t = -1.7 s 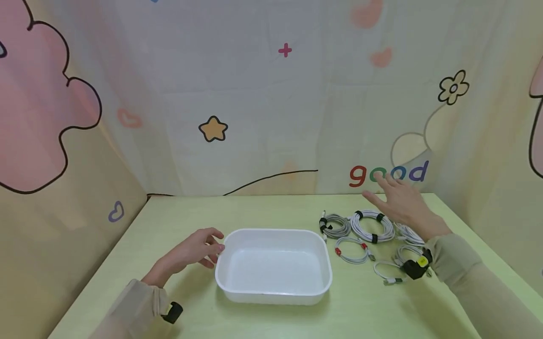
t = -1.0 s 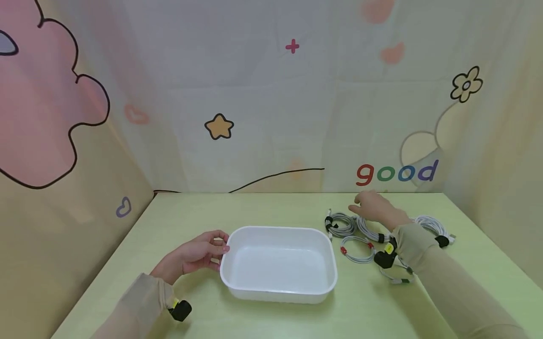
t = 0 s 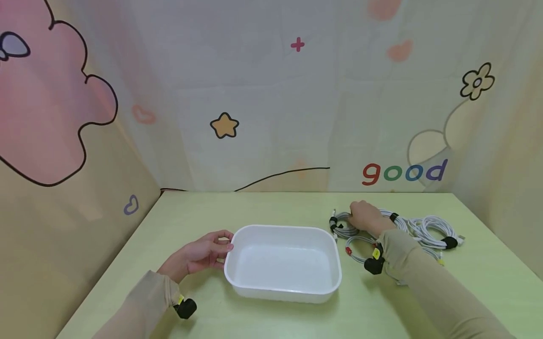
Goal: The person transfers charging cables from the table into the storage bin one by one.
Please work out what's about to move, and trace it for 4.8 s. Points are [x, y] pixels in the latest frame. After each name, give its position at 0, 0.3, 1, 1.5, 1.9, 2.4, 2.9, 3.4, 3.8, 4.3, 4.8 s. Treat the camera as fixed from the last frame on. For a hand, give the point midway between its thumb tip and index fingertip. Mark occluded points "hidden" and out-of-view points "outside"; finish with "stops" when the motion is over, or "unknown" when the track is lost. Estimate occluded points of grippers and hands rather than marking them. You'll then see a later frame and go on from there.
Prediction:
gray coiled cable with black strap: [344, 224] [344, 224] [343, 224] [345, 219] [340, 213] [317, 213] [290, 223] [271, 233] [265, 242] [261, 265] [261, 265]
right hand: [349, 216] [347, 215] [345, 215] [347, 211] [341, 206] [319, 205] [294, 212] [275, 220] [268, 227] [268, 233] [312, 212]

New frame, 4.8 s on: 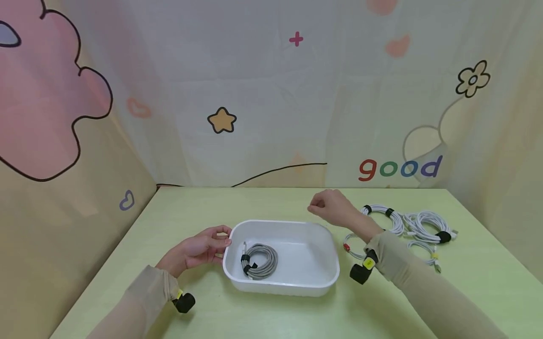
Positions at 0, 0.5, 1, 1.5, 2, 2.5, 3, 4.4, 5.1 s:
small white cable with red ties: [359, 246] [359, 246] [364, 249] [357, 238] [340, 228] [313, 232] [301, 241] [298, 259] [298, 259]
small white cable with green ties: [398, 267] [398, 267] [398, 267] [398, 267] [398, 267] hidden hidden [398, 265] [383, 257]
right hand: [310, 208] [358, 227] [369, 234] [361, 229] [344, 218] [319, 221] [307, 228] [384, 250] [376, 241]

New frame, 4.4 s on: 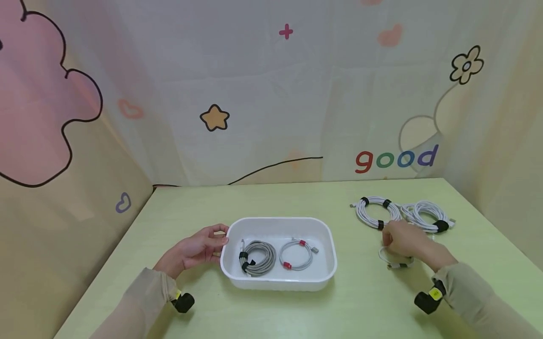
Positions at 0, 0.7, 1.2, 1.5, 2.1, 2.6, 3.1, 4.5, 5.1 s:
small white cable with green ties: [395, 257] [380, 249] [361, 235] [350, 227] [322, 231] [301, 239] [294, 252] stops
right hand: [381, 242] [374, 234] [356, 222] [346, 216] [320, 218] [301, 225] [301, 222] unknown

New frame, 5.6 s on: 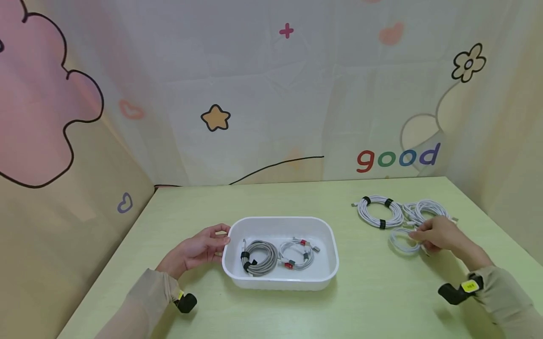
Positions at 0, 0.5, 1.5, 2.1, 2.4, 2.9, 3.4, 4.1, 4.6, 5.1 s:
small white cable with yellow tie: [406, 242] [392, 235] [367, 229] [341, 229] [325, 238] [315, 259] [311, 268] stops
right hand: [406, 234] [392, 229] [367, 220] [341, 220] [327, 226] [315, 233] [370, 208] [390, 220] [388, 217] [390, 213]

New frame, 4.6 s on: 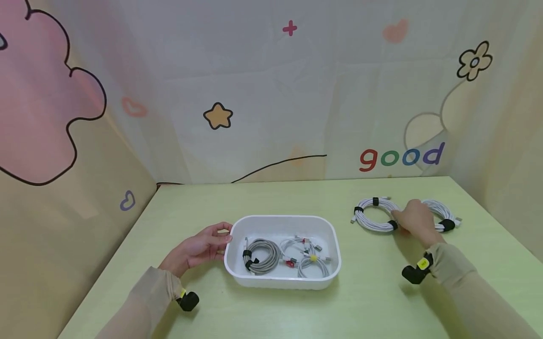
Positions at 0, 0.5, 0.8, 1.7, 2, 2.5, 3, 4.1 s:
large white cable coil with three black straps: [378, 215] [379, 216] [379, 216] [369, 210] [363, 208] [350, 208] [330, 216] [303, 241]
right hand: [391, 217] [393, 213] [392, 213] [382, 204] [375, 201] [363, 199] [343, 204] [317, 222]

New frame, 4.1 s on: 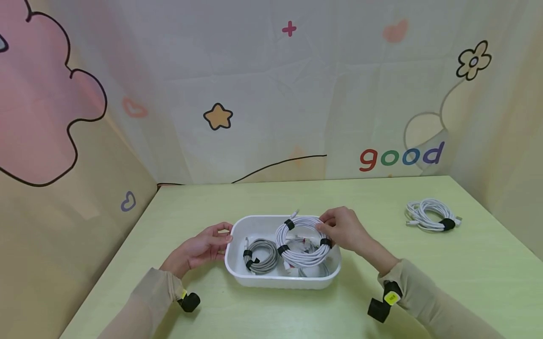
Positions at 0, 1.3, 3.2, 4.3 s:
large white cable coil with three black straps: [303, 241] [300, 254] stops
white cable coil with one black strap: [432, 215] [427, 213] [421, 217] [396, 213]
right hand: [317, 222] [421, 200] [429, 216] [404, 209]

